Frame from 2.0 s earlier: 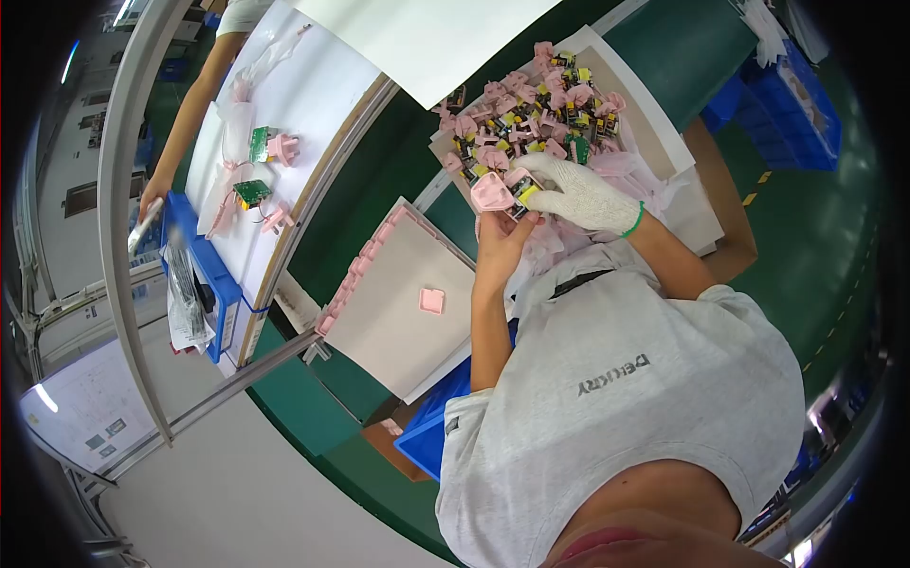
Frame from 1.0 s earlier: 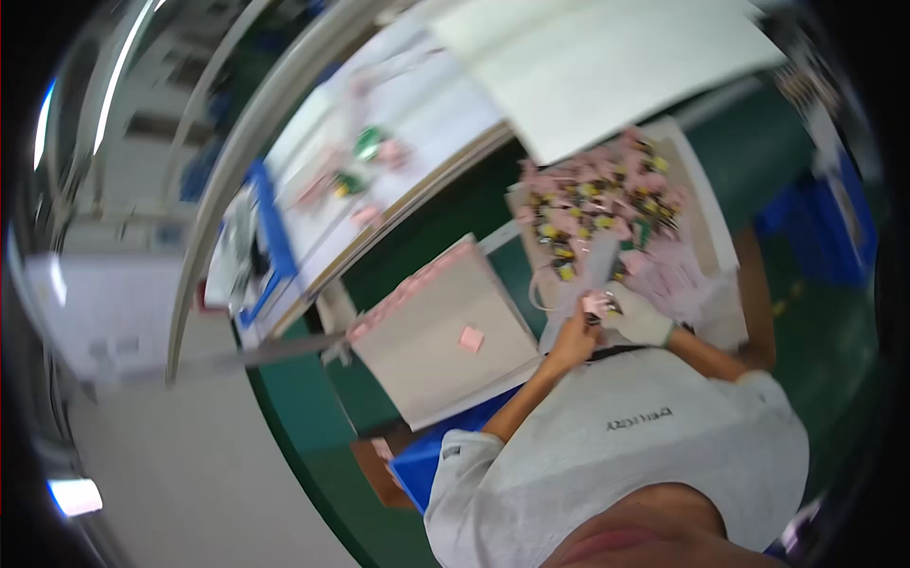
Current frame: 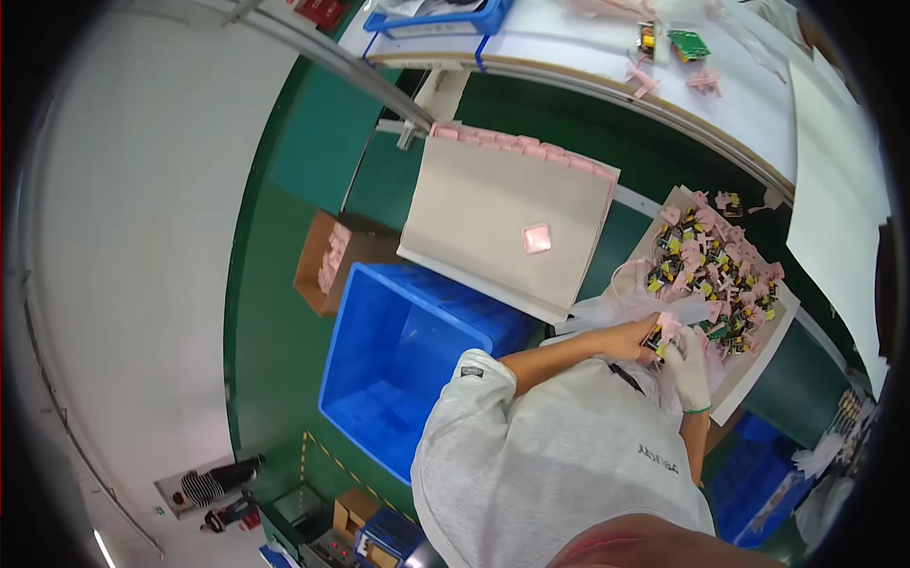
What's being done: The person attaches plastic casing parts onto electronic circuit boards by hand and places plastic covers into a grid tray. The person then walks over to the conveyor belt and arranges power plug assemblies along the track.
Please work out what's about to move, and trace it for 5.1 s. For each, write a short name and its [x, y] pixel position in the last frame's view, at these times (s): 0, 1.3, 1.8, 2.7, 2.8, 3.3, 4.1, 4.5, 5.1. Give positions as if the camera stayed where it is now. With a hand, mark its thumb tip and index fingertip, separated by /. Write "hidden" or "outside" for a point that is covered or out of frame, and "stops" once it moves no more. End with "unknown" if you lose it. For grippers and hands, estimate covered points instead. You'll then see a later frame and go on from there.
circuit board with pink plug and cable: [660, 338] [603, 121] stops
pink plastic cover: [536, 239] [536, 239] [536, 239] [595, 329] [594, 330] [585, 333] [647, 386] [662, 364] [694, 308]
circuit board with pink plug and cable: hidden hidden hidden hidden hidden [759, 303] [666, 410] [717, 363] [712, 290]
left hand: [653, 358]/[666, 317] [601, 122]/[587, 109] [538, 184]/[535, 159] [603, 330]/[596, 318] [603, 326]/[597, 317] [585, 318]/[587, 306] [643, 406]/[664, 396] [718, 372]/[728, 343] [717, 306]/[728, 273]
right hand: [665, 354]/[668, 331] [695, 174]/[699, 155] [634, 362]/[639, 353] [663, 284]/[661, 262] [666, 288]/[666, 265] [756, 321]/[747, 296] [688, 413]/[686, 400] [719, 397]/[747, 360] [748, 364]/[753, 348]

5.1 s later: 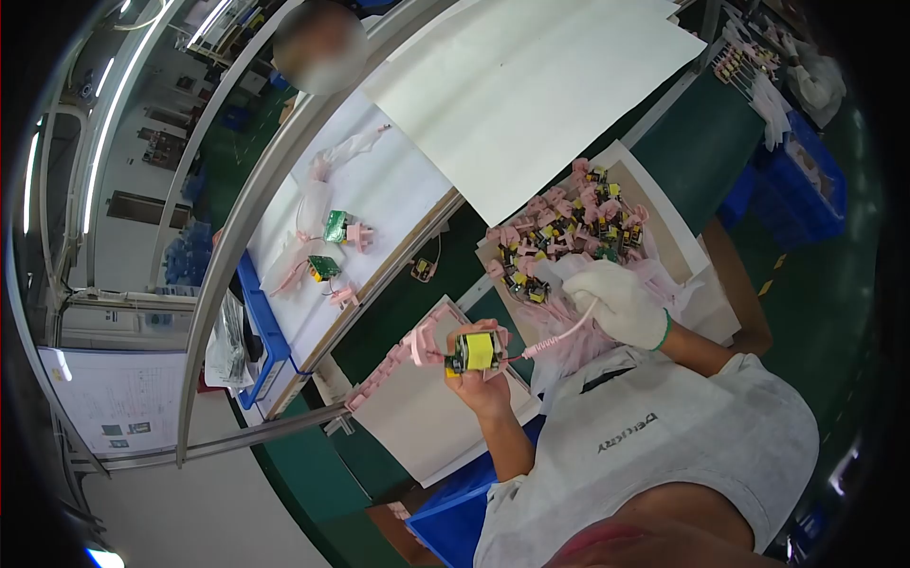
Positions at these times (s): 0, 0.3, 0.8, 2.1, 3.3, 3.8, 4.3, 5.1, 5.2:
pink plastic cover: [483, 372] [495, 346] [535, 338] hidden hidden hidden hidden hidden hidden
circuit board with pink plug and cable: [476, 351] [516, 317] [557, 314] [529, 318] [527, 312] [537, 302] [544, 310] stops
left hand: [474, 366]/[472, 327] [506, 327]/[498, 314] [556, 335]/[547, 311] [514, 323]/[521, 297] [542, 318]/[512, 289] [537, 314]/[511, 288] [559, 323]/[520, 294] [535, 317]/[526, 300] [536, 319]/[529, 302]
right hand: [583, 304]/[573, 292] [571, 350]/[559, 332] [582, 325]/[557, 303] [556, 333]/[536, 318] [559, 327]/[540, 301] [559, 313]/[548, 277] [566, 313]/[552, 285] stops

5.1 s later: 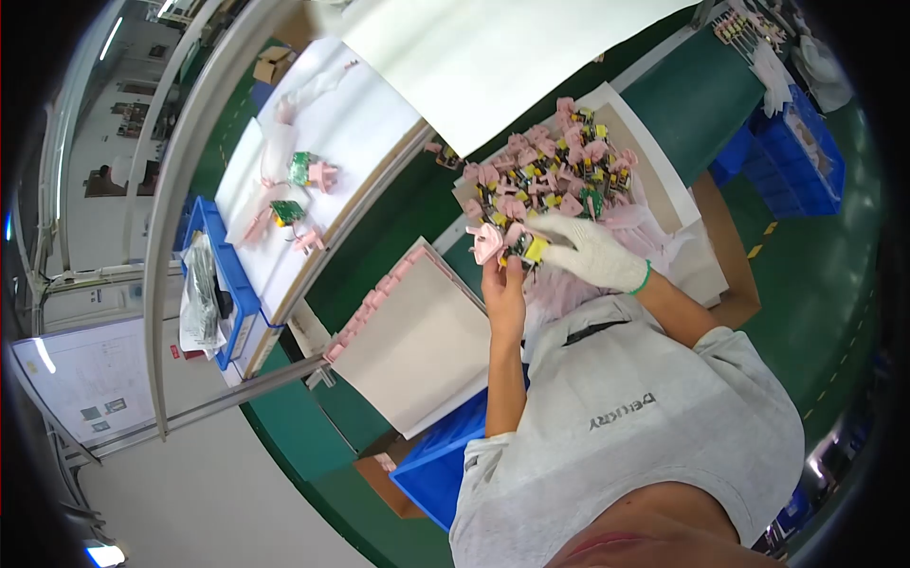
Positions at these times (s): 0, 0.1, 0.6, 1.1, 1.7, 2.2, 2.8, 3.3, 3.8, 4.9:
pink plastic cover: hidden hidden hidden hidden hidden hidden hidden [460, 245] [370, 308] [369, 222]
circuit board with pink plug and cable: [523, 247] [527, 251] [537, 252] [543, 244] [548, 257] [541, 266] [546, 274] [417, 289] [358, 340] [364, 235]
left hand: [513, 258]/[503, 240] [514, 260]/[507, 241] [527, 257]/[518, 242] [554, 262]/[529, 229] [559, 270]/[542, 239] [536, 262]/[538, 251] [547, 259]/[550, 256] [420, 273]/[429, 237] [352, 335]/[349, 315] [347, 241]/[346, 236]
right hand: [544, 252]/[529, 225] [544, 257]/[530, 230] [544, 266]/[537, 244] [558, 256]/[554, 235] [567, 257]/[566, 241] [562, 260]/[562, 250] [569, 258]/[568, 250] [546, 286]/[543, 261] [504, 368]/[502, 357] [620, 269]/[620, 252]

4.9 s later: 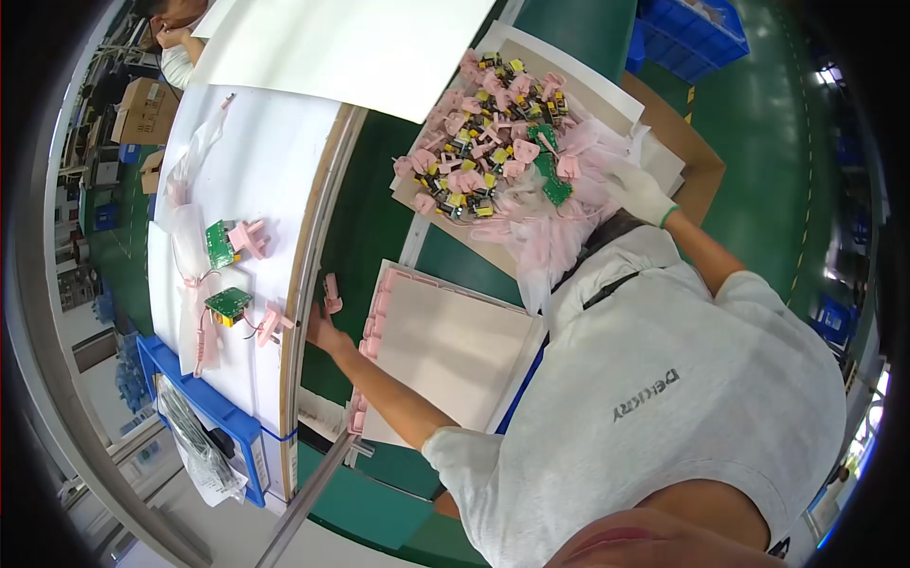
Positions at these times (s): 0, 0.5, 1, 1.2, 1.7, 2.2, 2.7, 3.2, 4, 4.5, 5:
beige cardboard sheet: [448, 351] [448, 351] [448, 351] [448, 351] [448, 351] [448, 351] [431, 382] [437, 422] [454, 396] [500, 196] [435, 4]
circuit board with pink plug and cable: [556, 187] [562, 171] [611, 167] [587, 138] [548, 101] [556, 118] hidden hidden hidden hidden hidden
left hand: [310, 303]/[305, 299] [507, 260]/[499, 248] [581, 231]/[554, 209] [528, 253]/[493, 249] [511, 309]/[478, 318] [505, 308]/[475, 319] [498, 311]/[476, 317] [494, 360]/[478, 359] [544, 496]/[522, 520] [496, 470]/[451, 441] [385, 129]/[312, 138]
right hand: [609, 188]/[600, 170] [587, 168]/[574, 149] [619, 157]/[614, 132] [602, 117]/[598, 88] [555, 107]/[545, 82] [590, 138]/[581, 110] [534, 204]/[516, 194] [462, 351]/[450, 341] [500, 143]/[468, 142] [655, 82]/[616, 58] [688, 49]/[668, 40]

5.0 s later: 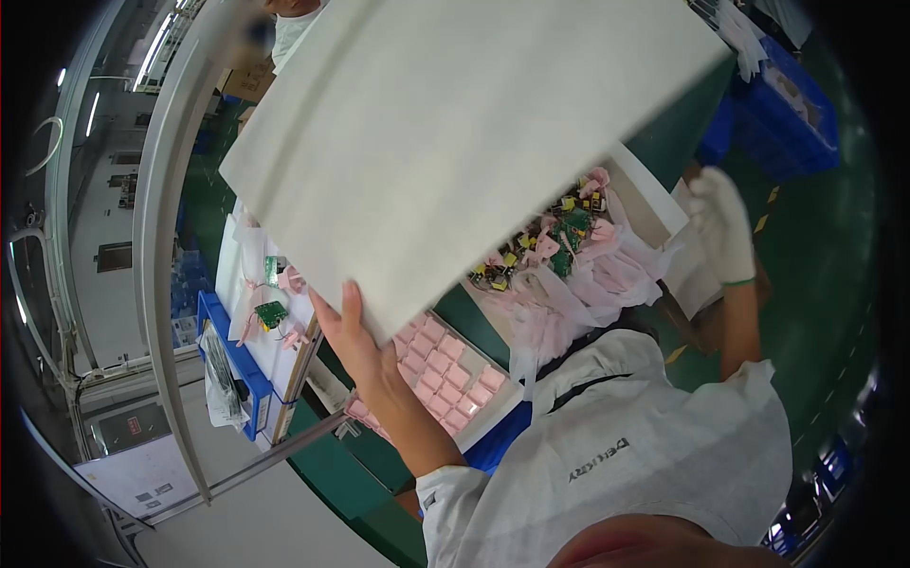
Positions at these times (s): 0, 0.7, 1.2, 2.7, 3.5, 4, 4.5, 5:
beige cardboard sheet: [448, 128] [402, 71] [378, 100] stops
circuit board with pink plug and cable: hidden hidden hidden [574, 222] [572, 332] [557, 327] [511, 304] [557, 275]
left hand: [353, 281]/[321, 260] [336, 190]/[295, 188] [471, 175]/[441, 116] [556, 346]/[554, 330] [555, 336]/[530, 288] [550, 337]/[538, 302] [521, 317]/[511, 308] [462, 349]/[456, 342]
right hand: [719, 192]/[704, 175] [650, 269]/[645, 253] [616, 284]/[609, 271] [581, 233]/[577, 199] [554, 344]/[544, 312] [559, 311]/[547, 296] [543, 295]/[527, 264] [577, 271]/[544, 280]

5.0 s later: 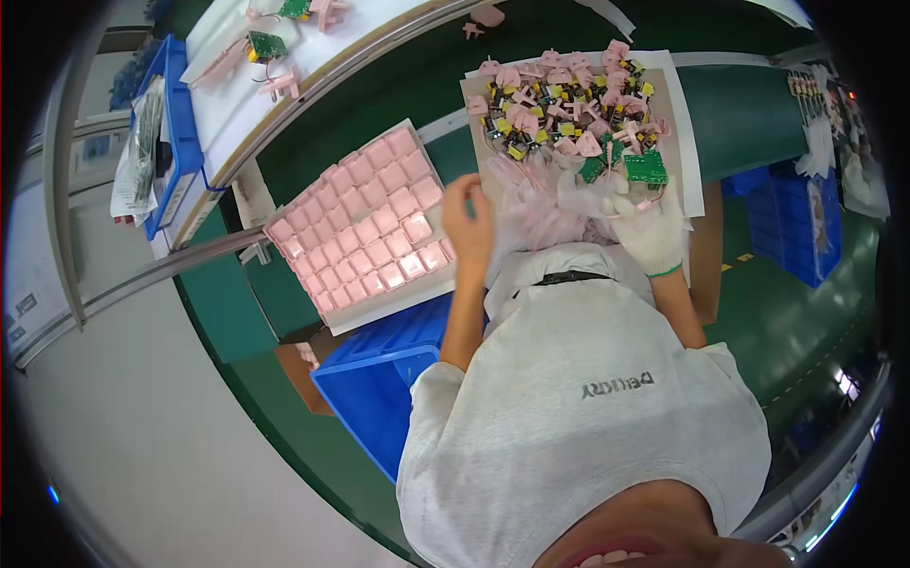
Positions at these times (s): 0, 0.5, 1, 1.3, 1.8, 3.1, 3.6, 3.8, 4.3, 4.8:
circuit board with pink plug and cable: [644, 170] [607, 193] [545, 208] [548, 206] [562, 183] [542, 198] [545, 193] [546, 189] [546, 170] [555, 182]
pink plastic cover: [459, 245] [459, 245] [486, 214] [515, 214] [514, 203] [524, 177] hidden hidden hidden hidden
left hand: [479, 191]/[476, 179] [459, 250]/[442, 236] [503, 231]/[477, 202] [535, 235]/[494, 177] [478, 189]/[499, 168] [509, 172]/[538, 146] [510, 173]/[528, 145] [516, 171]/[530, 142] [533, 165]/[532, 138] [533, 157]/[531, 146]
right hand: [664, 180]/[630, 166] [624, 194]/[598, 193] [551, 226]/[541, 194] [550, 228]/[548, 185] [556, 213]/[559, 168] [564, 217]/[543, 201] [567, 218]/[549, 199] [570, 216]/[557, 196] [585, 196]/[590, 159] [574, 191]/[575, 155]

